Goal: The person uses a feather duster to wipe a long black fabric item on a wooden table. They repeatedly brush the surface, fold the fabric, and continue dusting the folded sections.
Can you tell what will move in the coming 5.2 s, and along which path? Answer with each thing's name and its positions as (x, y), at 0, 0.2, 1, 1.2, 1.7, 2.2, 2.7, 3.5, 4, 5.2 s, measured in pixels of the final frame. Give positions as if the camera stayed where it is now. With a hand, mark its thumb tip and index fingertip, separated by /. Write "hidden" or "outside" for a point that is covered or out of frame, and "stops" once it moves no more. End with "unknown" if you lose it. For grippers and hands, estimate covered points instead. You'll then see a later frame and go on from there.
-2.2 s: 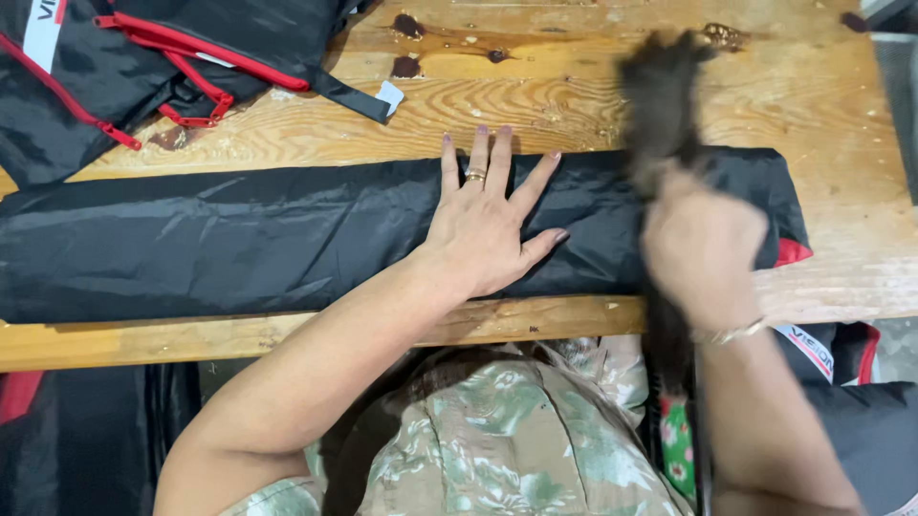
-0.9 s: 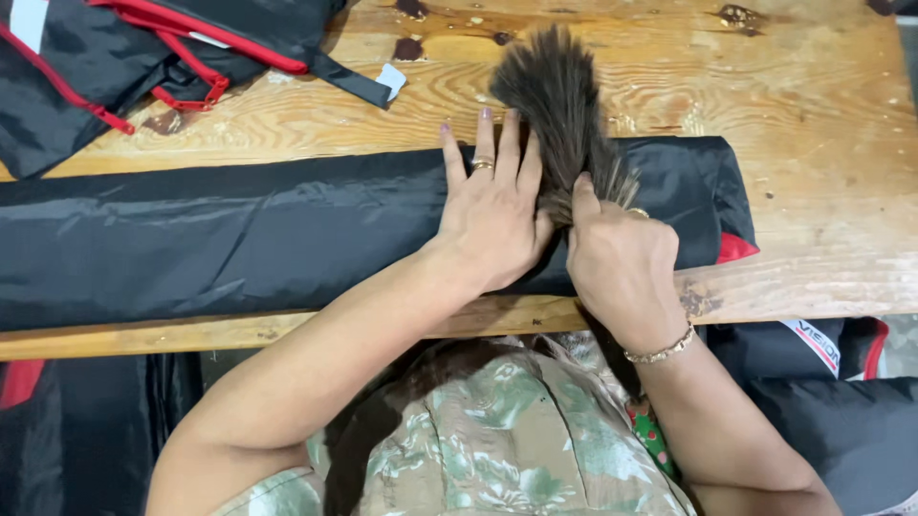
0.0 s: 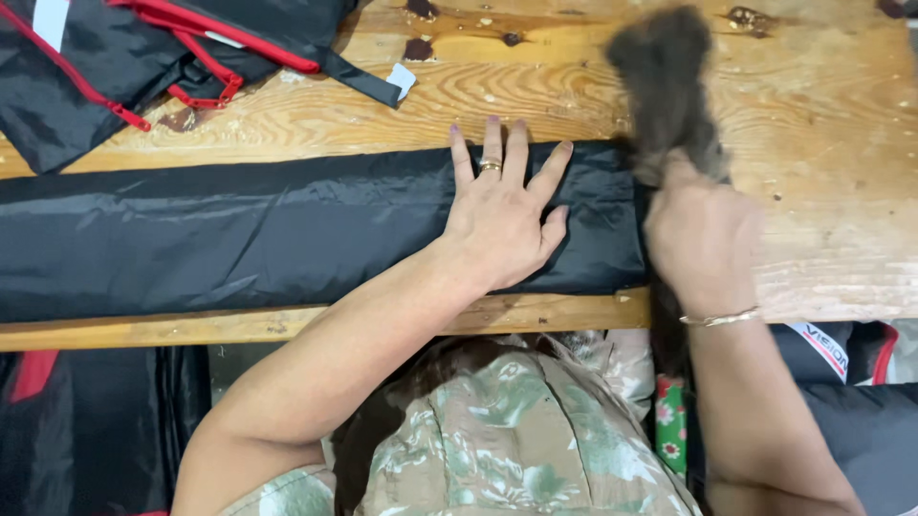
feather duster with green floral handle: (671, 244) (710, 246) (610, 252) (578, 263) (572, 266) (569, 264) (582, 262) (687, 253) (579, 270) (675, 246)
left hand: (566, 212)/(567, 142) (571, 208)/(569, 138) (583, 207)/(525, 101) (579, 209)/(520, 98) (567, 206)/(507, 88) (564, 206)/(504, 90) (587, 227)/(538, 118) (596, 248)/(563, 156) (569, 238)/(508, 112) (581, 210)/(527, 114)
right hand: (673, 185)/(669, 174) (727, 179)/(728, 176) (602, 225)/(599, 174) (571, 248)/(569, 263) (558, 236)/(554, 255) (553, 237)/(552, 258) (575, 225)/(558, 180) (694, 186)/(686, 184) (564, 260)/(559, 273) (678, 183)/(681, 151)

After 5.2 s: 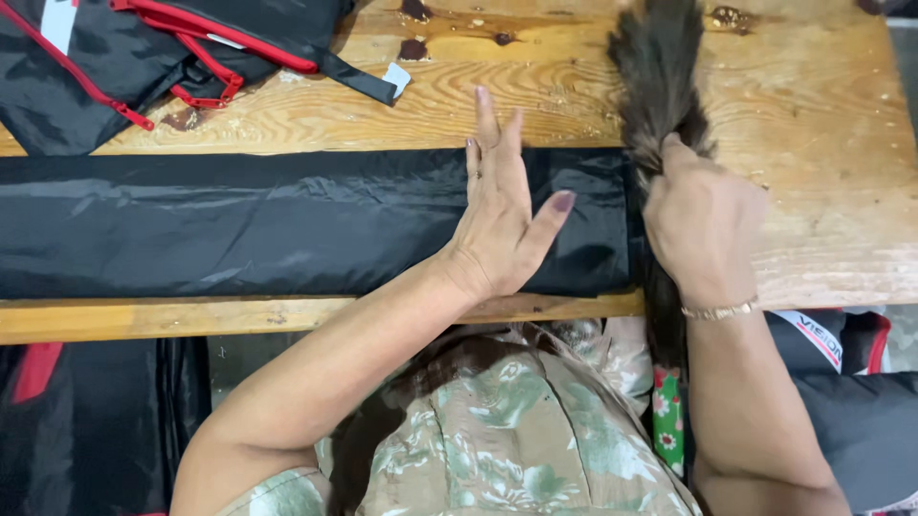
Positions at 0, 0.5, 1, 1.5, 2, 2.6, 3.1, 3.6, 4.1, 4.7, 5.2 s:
feather duster with green floral handle: (664, 236) (531, 263) (716, 242) (612, 243) (521, 257) (693, 229) (597, 238) (513, 251) (620, 230) (697, 231) (555, 254)
long folded black fabric with red corner: (337, 222) (340, 222) (513, 216) (518, 210) (516, 204) (606, 191) (607, 184) (620, 184) stops
left hand: (568, 196)/(515, 106) (457, 211)/(413, 142) (520, 193)/(481, 137) (512, 190)/(453, 117) (481, 175)/(419, 99) (518, 190)/(462, 133) (483, 177)/(430, 108) (477, 174)/(422, 103) (484, 175)/(423, 106) (491, 182)/(430, 111) (487, 178)/(430, 111)
right hand: (665, 174)/(667, 144) (517, 228)/(497, 197) (724, 188)/(702, 166) (610, 193)/(593, 187) (493, 233)/(494, 239) (687, 157)/(698, 165) (588, 189)/(579, 176) (462, 205)/(477, 228) (601, 167)/(602, 169) (698, 161)/(704, 169) (547, 217)/(520, 173)

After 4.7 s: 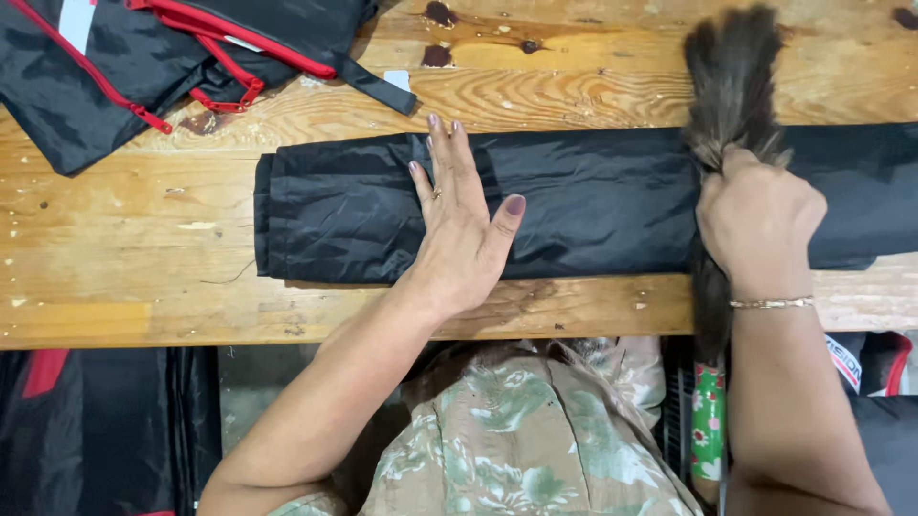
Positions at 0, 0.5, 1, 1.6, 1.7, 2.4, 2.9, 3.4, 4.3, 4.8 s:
feather duster with green floral handle: (720, 247) (575, 267) (539, 273) (578, 256) (535, 272) (739, 227) (555, 264) (589, 255) (525, 231) (553, 240)
long folded black fabric with red corner: (648, 201) (648, 201) (648, 201) (648, 201) (648, 201) (703, 197) (715, 203) (739, 196) stops
left hand: (518, 200)/(454, 122) (515, 197)/(454, 122) (522, 199)/(464, 123) (527, 201)/(466, 127) (522, 201)/(457, 125) (582, 213)/(553, 137) (546, 169)/(487, 94) (483, 148)/(417, 99) (481, 152)/(413, 92) (445, 172)/(454, 168)
right hand: (724, 175)/(729, 183) (567, 229)/(540, 183) (511, 248)/(514, 262) (561, 233)/(556, 239) (517, 256)/(516, 261) (739, 168)/(746, 134) (528, 221)/(523, 222) (546, 200)/(554, 196) (452, 169)/(471, 170) (515, 179)/(515, 169)

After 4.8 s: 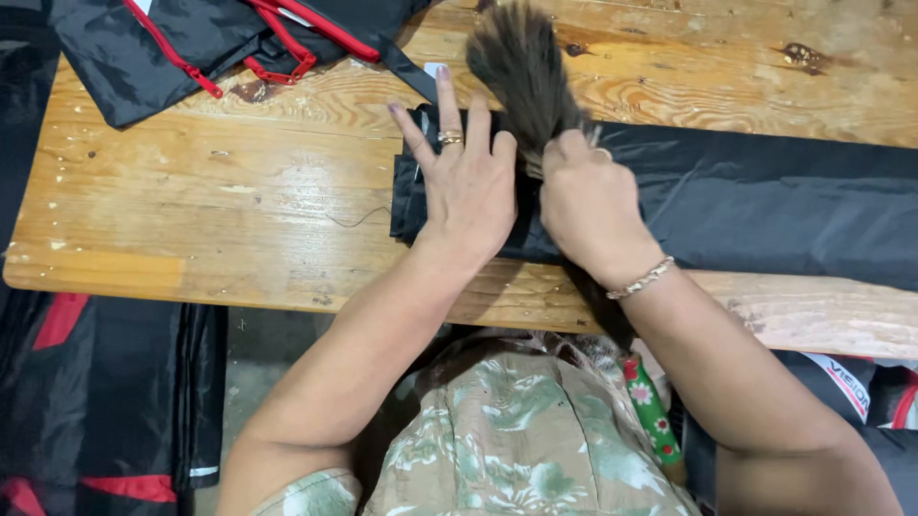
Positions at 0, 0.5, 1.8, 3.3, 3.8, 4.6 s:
feather duster with green floral handle: (585, 241) (646, 236) (645, 241) (578, 258) (564, 262) (635, 260)
long folded black fabric with red corner: (782, 205) (788, 208) (787, 212) (783, 206) (791, 212) (801, 216)
left hand: (490, 162)/(500, 159) (470, 108)/(419, 120) (455, 133)/(428, 81) (434, 132)/(414, 86) (433, 142)/(410, 81) (592, 203)/(566, 141)
right hand: (555, 177)/(556, 168) (642, 168)/(639, 162) (611, 181)/(616, 119) (546, 191)/(549, 158) (529, 201)/(526, 183) (602, 194)/(617, 168)

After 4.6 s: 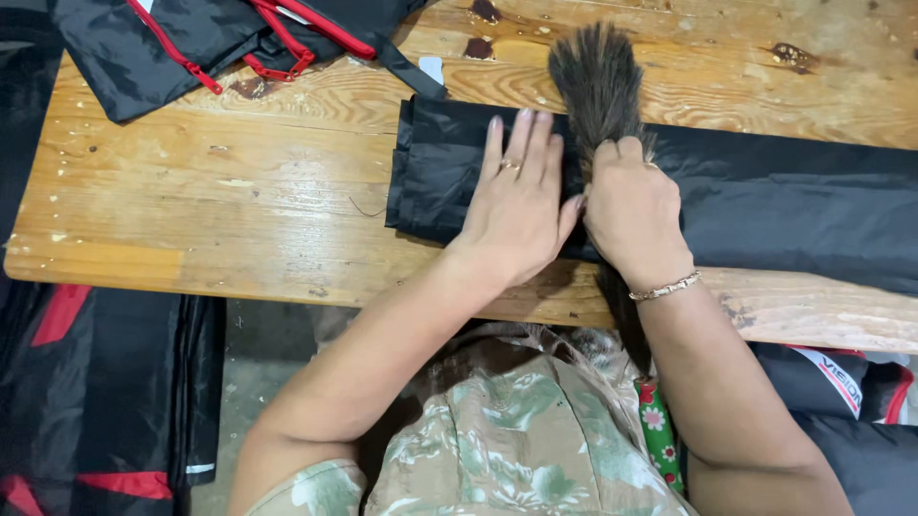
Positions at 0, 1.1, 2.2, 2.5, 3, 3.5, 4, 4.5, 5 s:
feather duster with green floral handle: (625, 255) (600, 221) (588, 194) (612, 213) (590, 133) (616, 161) (597, 215) (750, 255) (540, 249)
left hand: (582, 197)/(556, 137) (500, 212)/(426, 106) (509, 212)/(416, 97) (495, 226)/(416, 92) (508, 200)/(433, 93) (506, 201)/(431, 94) (503, 207)/(436, 94) (511, 209)/(491, 128) (491, 223)/(470, 144)
right hand: (593, 190)/(607, 165) (547, 174)/(524, 147) (500, 187)/(480, 180) (522, 217)/(481, 203) (514, 173)/(479, 157) (511, 165)/(484, 147) (522, 188)/(496, 163) (713, 165)/(731, 146) (505, 169)/(499, 161)

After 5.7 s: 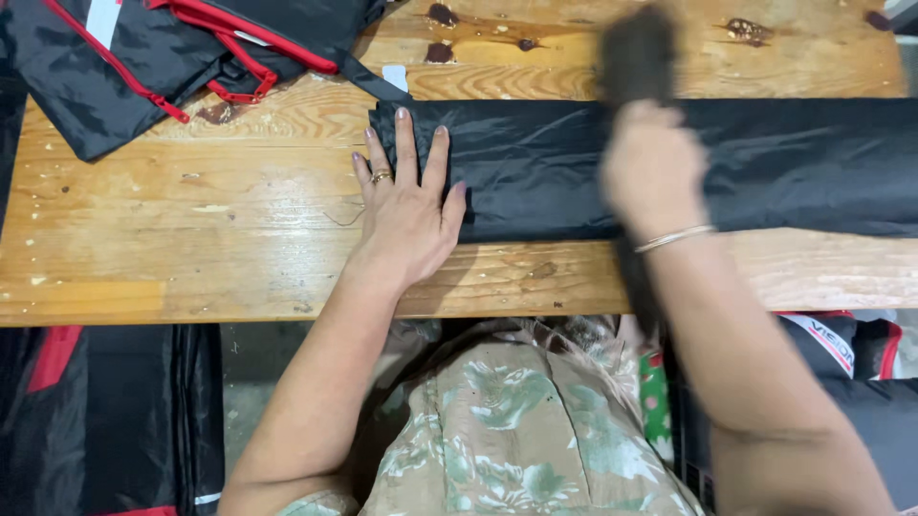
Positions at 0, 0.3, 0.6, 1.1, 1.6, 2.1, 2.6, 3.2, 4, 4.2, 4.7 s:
feather duster with green floral handle: (641, 236) (550, 243) (709, 238) (649, 244) (623, 245) (735, 248) (682, 244) (630, 258) (675, 56) (651, 44) (654, 47)
long folded black fabric with red corner: (749, 165) (749, 165) (744, 164) (694, 165) (594, 186) (544, 193) (485, 203) stops
left hand: (461, 187)/(442, 131) (457, 198)/(440, 133) (464, 195)/(440, 127) (533, 187)/(500, 110) (589, 176)/(548, 107) (530, 198)/(494, 129) (534, 181)/(513, 117) (532, 185)/(531, 127) (535, 190)/(522, 123) (534, 187)/(518, 121) (563, 206)/(538, 144)
right hand: (634, 138)/(642, 121) (510, 172)/(509, 165) (710, 153)/(725, 133) (602, 156)/(625, 147) (589, 177)/(602, 165) (727, 154)/(755, 146) (662, 163)/(673, 155) (589, 192)/(594, 186) (610, 69)/(601, 58) (566, 74)/(569, 16) (627, 265)/(588, 196)

